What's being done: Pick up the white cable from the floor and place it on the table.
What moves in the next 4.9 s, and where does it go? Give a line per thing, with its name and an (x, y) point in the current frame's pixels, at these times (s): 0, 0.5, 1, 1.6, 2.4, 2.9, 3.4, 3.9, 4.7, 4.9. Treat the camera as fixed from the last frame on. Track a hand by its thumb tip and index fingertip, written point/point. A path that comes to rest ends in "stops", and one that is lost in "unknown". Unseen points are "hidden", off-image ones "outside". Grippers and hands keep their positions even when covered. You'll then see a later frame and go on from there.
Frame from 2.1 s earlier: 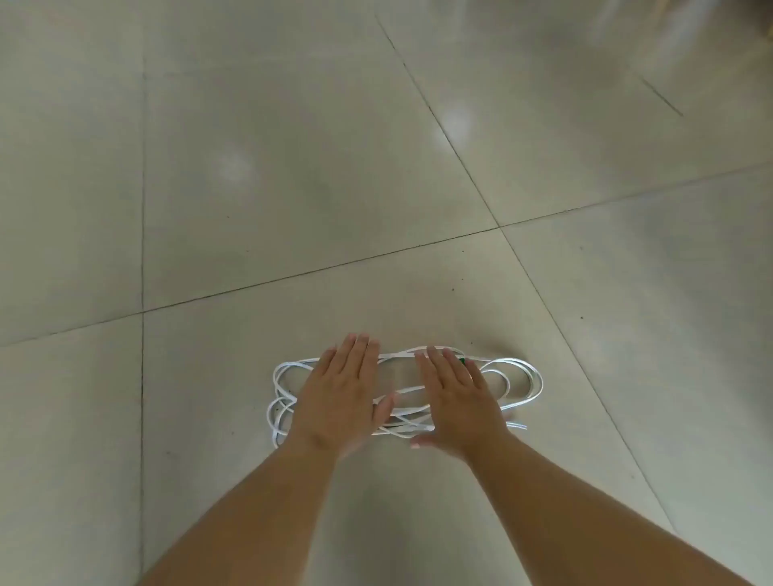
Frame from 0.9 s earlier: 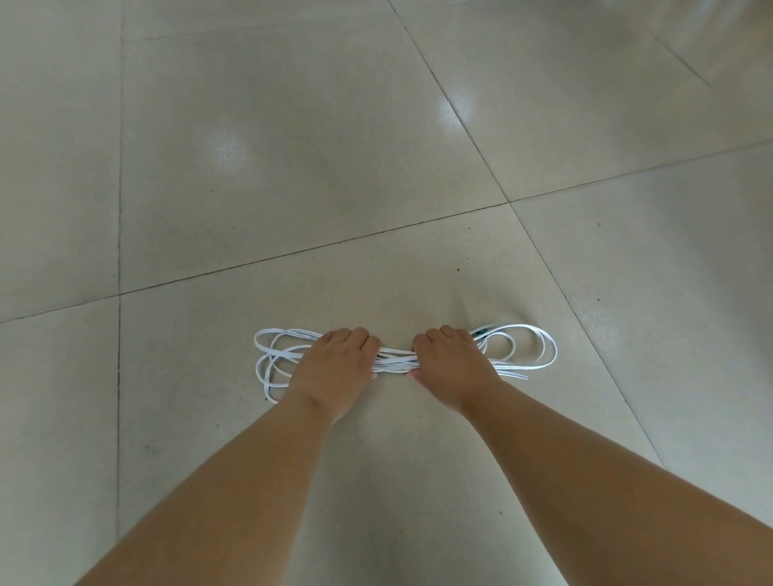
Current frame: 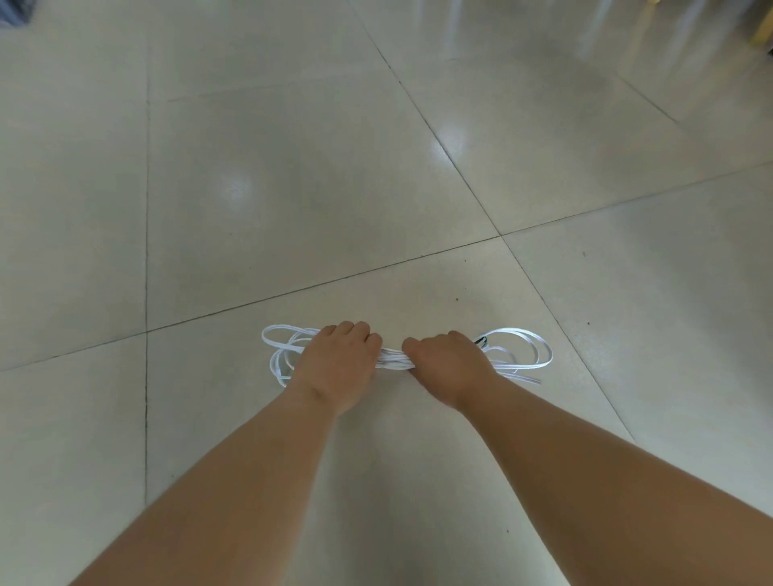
white cable: (394, 359) outside hidden hidden hidden outside outside outside outside outside
left hand: (373, 353)/(372, 338) outside unknown
right hand: (410, 351)/(411, 345) outside unknown

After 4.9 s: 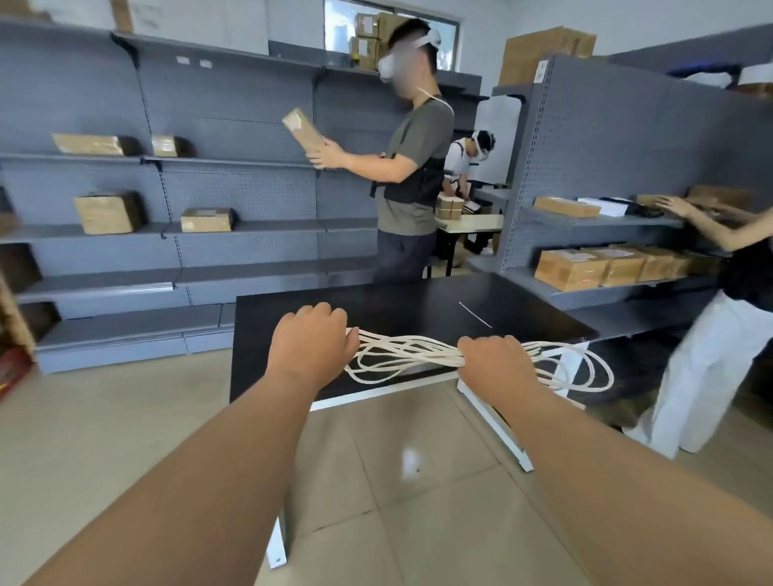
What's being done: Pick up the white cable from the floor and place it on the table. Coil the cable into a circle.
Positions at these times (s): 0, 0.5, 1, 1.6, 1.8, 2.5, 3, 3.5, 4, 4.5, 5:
white cable: (432, 353) (421, 318) (395, 292) (367, 322) (382, 329) (382, 329) (382, 329) (382, 329) (382, 329) (382, 329) (374, 329)
left hand: (356, 320)/(336, 322) (361, 289)/(345, 292) (351, 261)/(339, 263) (342, 276)/(332, 282) (346, 273)/(336, 279) (371, 291)/(362, 296) (383, 302)/(374, 305) (383, 308)/(374, 312) (376, 310)/(368, 314) (367, 315)/(358, 320) (358, 314)/(350, 319)
right hand: (469, 354)/(467, 353) (451, 313)/(447, 314) (414, 287)/(415, 286) (384, 315)/(375, 296) (392, 305)/(385, 285) (408, 297)/(406, 295) (411, 307)/(412, 308) (412, 311)/(412, 313) (397, 313)/(397, 318) (386, 320)/(390, 322) (389, 322)/(388, 323)

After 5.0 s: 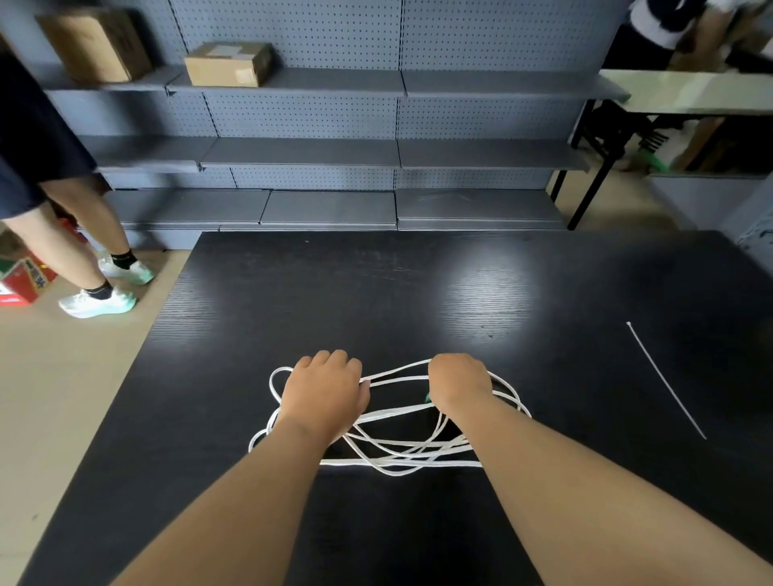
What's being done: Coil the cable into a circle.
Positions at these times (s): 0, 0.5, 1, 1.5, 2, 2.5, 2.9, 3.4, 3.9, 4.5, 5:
white cable: (393, 423) (389, 431) hidden hidden outside hidden hidden hidden hidden hidden hidden
left hand: (365, 372)/(350, 368) (332, 222)/(317, 217) outside outside outside unknown
right hand: (442, 380)/(441, 376) (422, 191)/(427, 197) unknown

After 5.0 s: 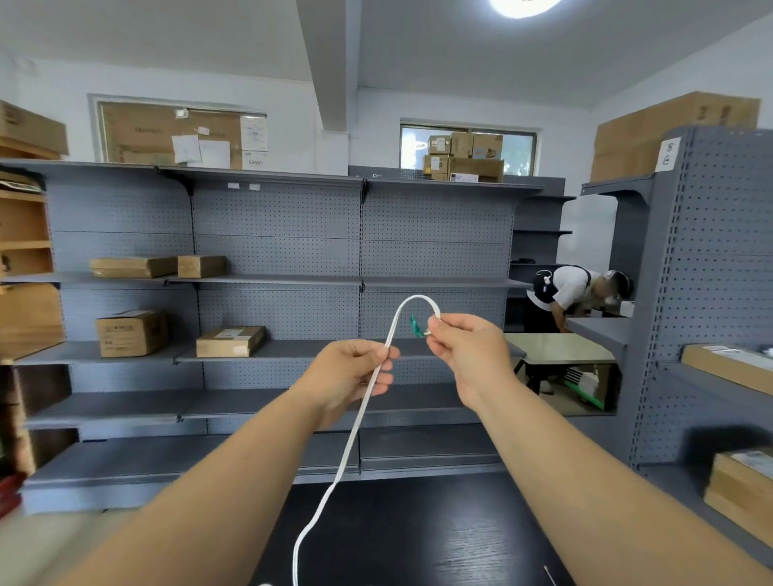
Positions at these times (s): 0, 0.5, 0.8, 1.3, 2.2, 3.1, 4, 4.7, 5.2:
white cable: (360, 417) (373, 415) (372, 413) (356, 407) (364, 415) (366, 411) (381, 413) (393, 398) (389, 402)
left hand: (386, 350)/(399, 356) (387, 331)/(393, 332) (388, 335)/(396, 341) (381, 338)/(395, 324) (374, 372)/(390, 380) (380, 365)/(392, 363) (396, 377)/(385, 350) (386, 388)/(385, 400) (384, 360)/(400, 374)
right hand: (427, 320)/(429, 318) (404, 347)/(405, 348) (403, 352)/(405, 353) (414, 343)/(414, 343) (422, 343)/(420, 342) (413, 365)/(414, 359) (393, 380)/(390, 381) (409, 362)/(408, 367) (417, 354)/(417, 357)

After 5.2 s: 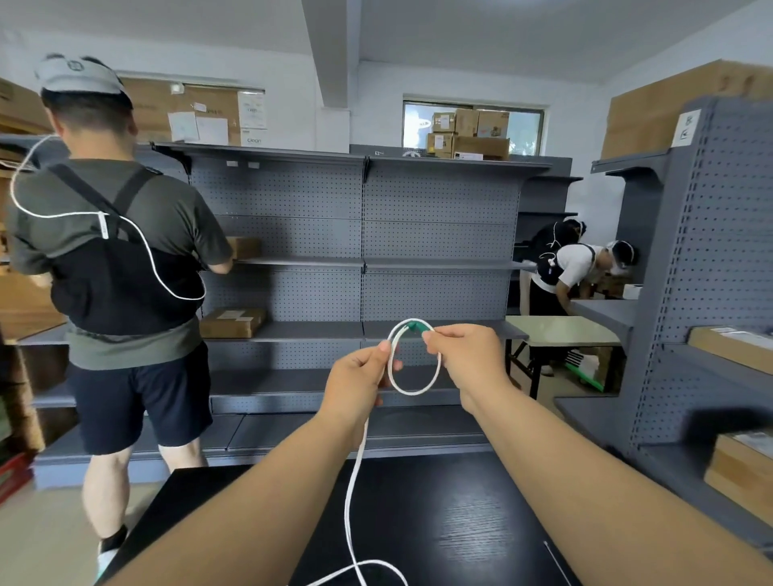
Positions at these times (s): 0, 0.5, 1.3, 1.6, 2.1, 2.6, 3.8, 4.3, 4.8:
white cable: (394, 381) (392, 383) (388, 387) (386, 388) (381, 392) (385, 371) (393, 389) (391, 386) (388, 381)
left hand: (389, 339)/(405, 353) (386, 344)/(398, 357) (395, 335)/(403, 323) (389, 330)/(399, 327) (388, 341)/(396, 328) (369, 338)/(383, 344) (383, 335)/(395, 349) (376, 340)/(389, 359) (371, 345)/(386, 360)
right hand: (423, 333)/(423, 335) (423, 338)/(423, 338) (416, 342)/(415, 342) (410, 351)/(405, 343) (408, 343)/(404, 346) (429, 344)/(426, 342) (422, 353)/(417, 354) (421, 355)/(415, 359) (420, 350)/(413, 352)

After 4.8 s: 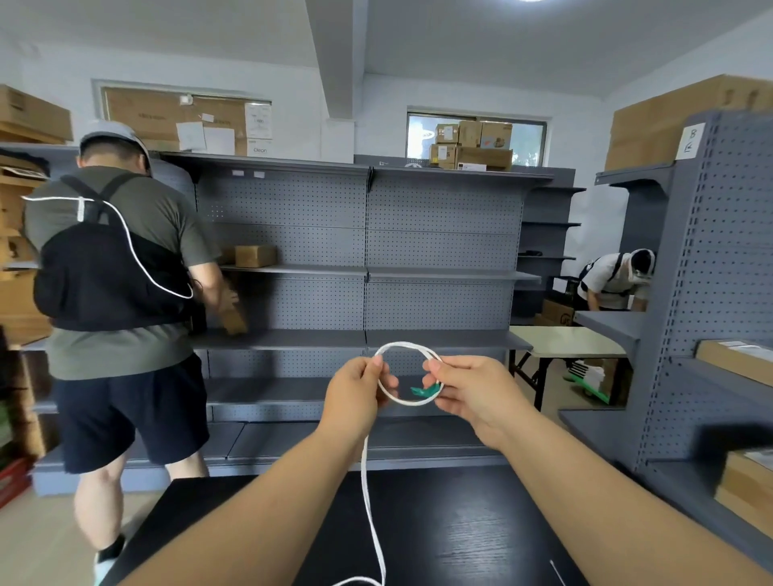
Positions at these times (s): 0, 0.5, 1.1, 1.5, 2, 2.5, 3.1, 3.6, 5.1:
white cable: (393, 393) (388, 410) (389, 399) (389, 397) (390, 395) (391, 411) (380, 419) (387, 406) (380, 431)
left hand: (376, 355)/(391, 371) (388, 343)/(378, 361) (385, 363)/(392, 387) (377, 354)/(391, 375) (364, 345)/(378, 363) (381, 343)/(383, 369) (379, 335)/(370, 355) (376, 348)/(394, 377) (393, 372)/(385, 394)
right hand: (425, 362)/(418, 364) (416, 369)/(411, 374) (423, 360)/(418, 361) (421, 357)/(415, 354) (414, 360)/(408, 357) (415, 365)/(409, 369) (403, 376)/(403, 388) (423, 362)/(419, 372) (405, 378)/(403, 393)

